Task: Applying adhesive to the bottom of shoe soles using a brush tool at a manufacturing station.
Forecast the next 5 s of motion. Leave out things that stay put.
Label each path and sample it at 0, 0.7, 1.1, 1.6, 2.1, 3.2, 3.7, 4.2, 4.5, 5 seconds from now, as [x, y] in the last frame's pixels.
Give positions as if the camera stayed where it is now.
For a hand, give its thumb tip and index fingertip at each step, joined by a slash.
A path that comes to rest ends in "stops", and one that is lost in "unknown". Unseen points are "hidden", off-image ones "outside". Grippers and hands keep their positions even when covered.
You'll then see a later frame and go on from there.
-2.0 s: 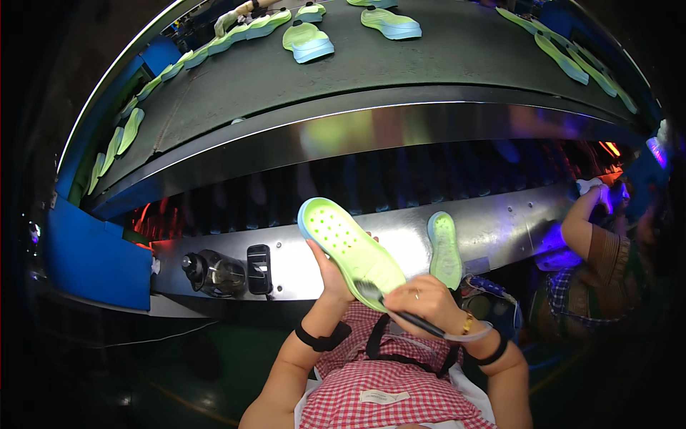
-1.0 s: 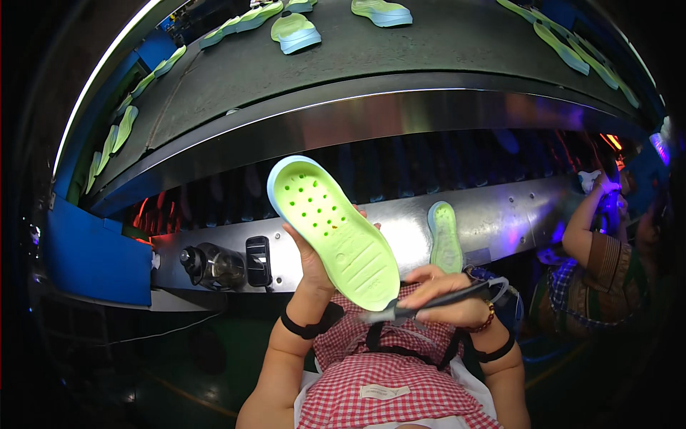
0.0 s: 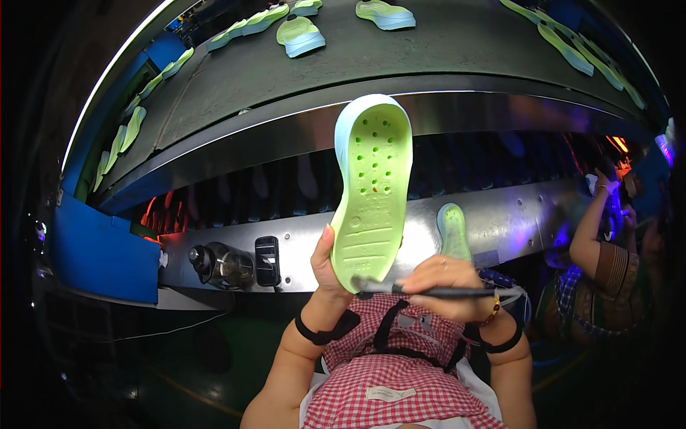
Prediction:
green and blue shoe sole: [371, 193] [410, 270] [397, 259] [410, 248] [186, 107] [171, 104] stops
green and blue shoe sole: [300, 36] [300, 36] [300, 36] [300, 36] [300, 36] [322, 21] [370, 11] [454, 47] [520, 117] [445, 252]
black glue brush with feed tube: [423, 290] [444, 308] [457, 289] [472, 229] [470, 254] [451, 254] [447, 252] [463, 246] [477, 239] [477, 250]
left hand: [328, 227]/[370, 206] [379, 258]/[396, 263] [368, 253]/[386, 254] [378, 249]/[402, 247] [158, 156]/[183, 123] [294, 55]/[280, 50] [328, 40]/[343, 22] [311, 86]/[305, 78] [296, 178]/[341, 148] [383, 230]/[428, 230]
right hand: [416, 307]/[409, 294] [443, 308]/[422, 311] [451, 297]/[440, 288] [461, 234]/[459, 224] [473, 258]/[471, 249] [450, 256]/[445, 248] [446, 253]/[440, 246] [459, 248]/[454, 238] [469, 245]/[469, 233] [470, 253]/[469, 240]

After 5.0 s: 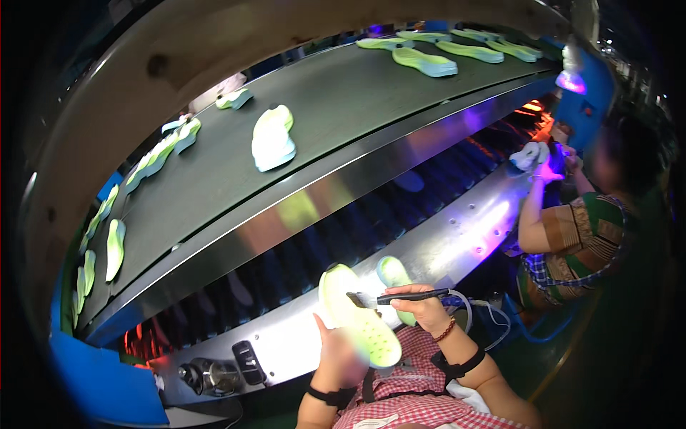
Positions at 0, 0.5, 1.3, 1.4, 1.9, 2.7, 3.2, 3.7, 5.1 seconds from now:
green and blue shoe sole: [359, 316] [367, 320] [355, 321] [355, 317] [316, 312] [296, 306] [341, 280] [377, 280] [351, 313]
black glue brush with feed tube: [400, 297] [376, 286] [381, 325] [382, 302] [390, 321] [392, 318] [387, 335] [397, 328] [402, 314]
left hand: [312, 314]/[354, 298] [327, 315]/[360, 297] [313, 314]/[344, 294] [311, 311]/[342, 291] [276, 322]/[315, 289] [255, 330]/[295, 284] [313, 314]/[338, 294] [337, 305]/[361, 297] [301, 332]/[331, 320]
right hand: [395, 303]/[388, 293] [365, 296]/[360, 286] [370, 331]/[362, 322] [372, 317]/[366, 308] [378, 343]/[369, 337] [389, 335]/[378, 327] [383, 341]/[371, 332] [397, 346]/[383, 340] [405, 331]/[394, 326]

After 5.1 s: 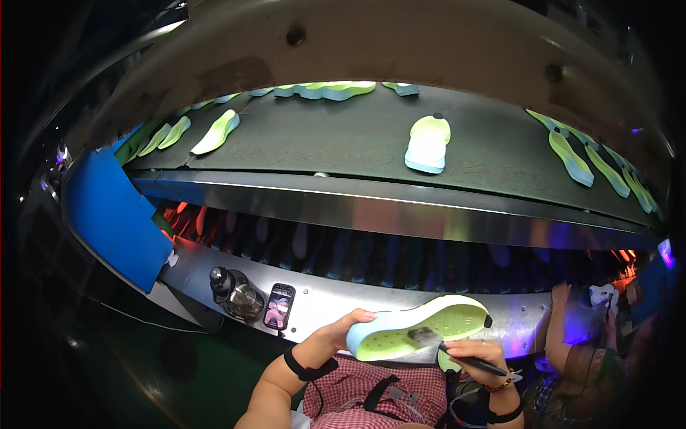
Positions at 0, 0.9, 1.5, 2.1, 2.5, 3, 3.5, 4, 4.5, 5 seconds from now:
green and blue shoe sole: [418, 328] [404, 331] [410, 325] [403, 306] [428, 290] [433, 286] [461, 322] [446, 351] [444, 334] [453, 333]
black glue brush with feed tube: [461, 355] [447, 349] [436, 356] [453, 362] [453, 352] [457, 359] [452, 372] [466, 377] [458, 363] [470, 327]
left hand: [368, 317]/[394, 323] [368, 296]/[422, 305] [357, 295]/[412, 294] [349, 287]/[403, 279] [371, 308]/[420, 295] [384, 301]/[416, 292] [416, 314]/[438, 317] [421, 338]/[427, 344] [410, 326]/[424, 326] [423, 321]/[442, 326]
right hand: [450, 370]/[449, 360] [436, 352]/[436, 340] [428, 364]/[428, 354] [445, 368]/[446, 355] [445, 361]/[442, 350] [440, 368]/[439, 355] [444, 379]/[440, 370] [466, 380]/[451, 377] [452, 372]/[446, 361] [463, 328]/[461, 322]

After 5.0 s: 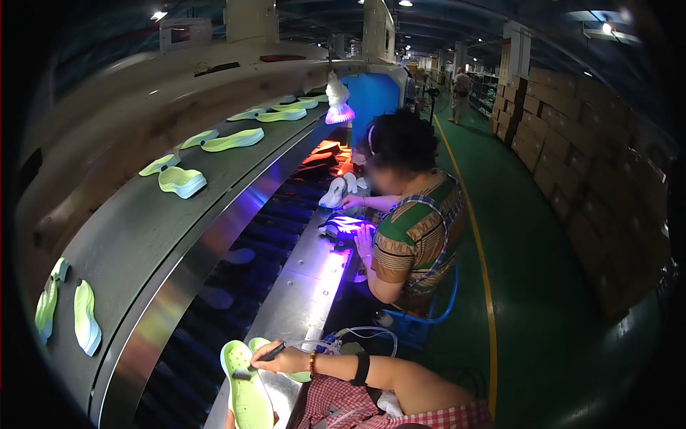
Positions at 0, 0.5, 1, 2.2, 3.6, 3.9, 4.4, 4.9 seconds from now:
green and blue shoe sole: [245, 388] [247, 391] [171, 400] hidden hidden hidden hidden hidden
green and blue shoe sole: [86, 316] [86, 316] [86, 316] outside [239, 417] [212, 422] [189, 428] [194, 393]
black glue brush with feed tube: [260, 360] [260, 391] [271, 373] [276, 353] [275, 409] [272, 401] [288, 411] [268, 400]
left hand: [231, 402]/[248, 385] [232, 408]/[246, 394] outside/[174, 405] outside/[217, 421] [214, 425]/[225, 394] outside/[206, 401] outside/[180, 409] outside/[217, 402]
right hand: [257, 367]/[254, 365] [253, 390]/[248, 382] [280, 351]/[270, 364] [276, 359]/[269, 354] [271, 421]/[254, 418] [279, 423]/[263, 420] [288, 419]/[272, 419] [274, 412]/[260, 408]

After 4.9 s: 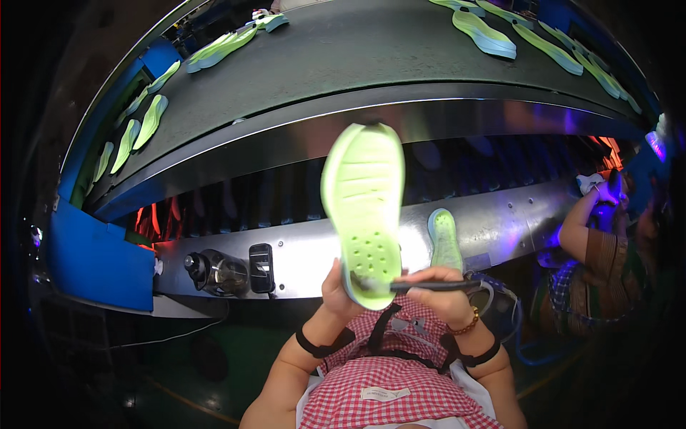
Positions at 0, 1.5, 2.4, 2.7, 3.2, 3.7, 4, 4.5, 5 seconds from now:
green and blue shoe sole: [364, 212] [348, 259] [345, 248] [337, 234] [363, 214] [371, 200] [402, 217] [408, 270] [390, 256]
black glue brush with feed tube: [420, 285] [432, 288] [418, 288] [427, 293] [420, 298] [426, 296] [430, 311] [445, 310] [456, 288]
left hand: [320, 250]/[364, 232] [312, 234]/[362, 223] [294, 236]/[349, 211] [285, 232]/[339, 201] [319, 240]/[370, 215] [329, 232]/[365, 211] [358, 223]/[394, 219] [387, 256]/[402, 260] [366, 250]/[382, 249]
right hand: [410, 298]/[404, 283] [425, 300]/[421, 285] [409, 302]/[404, 288] [419, 306]/[413, 294] [411, 303]/[407, 288] [413, 302]/[407, 288] [412, 324]/[405, 313] [442, 312]/[426, 309] [451, 295]/[439, 287]

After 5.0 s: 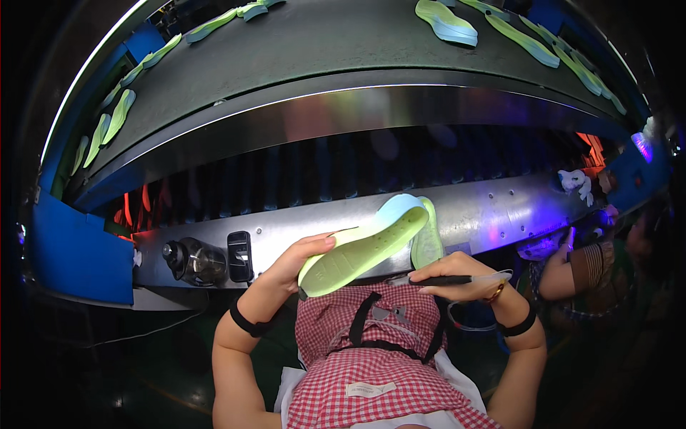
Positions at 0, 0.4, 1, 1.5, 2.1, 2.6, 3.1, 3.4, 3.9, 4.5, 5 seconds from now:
green and blue shoe sole: [363, 247] [381, 233] [368, 237] [360, 230] [189, 131] [136, 107] stops
black glue brush with feed tube: [431, 281] [398, 269] [400, 229] [386, 260] [451, 231] [432, 225] [433, 225] [430, 223] [427, 226] stops
left hand: [337, 241]/[354, 239] [342, 239]/[369, 232] [350, 244]/[369, 233] [343, 239]/[362, 233] [152, 164]/[182, 134] [272, 107]/[264, 94] [277, 106]/[269, 94] [274, 108]/[266, 95] [272, 110]/[264, 96] [267, 110]/[260, 96] [255, 109]/[250, 92]
right hand: [426, 288]/[414, 279] [393, 271]/[386, 261] [397, 233]/[398, 216] [387, 263]/[384, 245] [465, 235]/[456, 230] [445, 230]/[437, 227] [448, 232]/[435, 228] [445, 234]/[430, 231] [438, 239]/[424, 236] [431, 232]/[424, 230] [433, 231]/[424, 226]

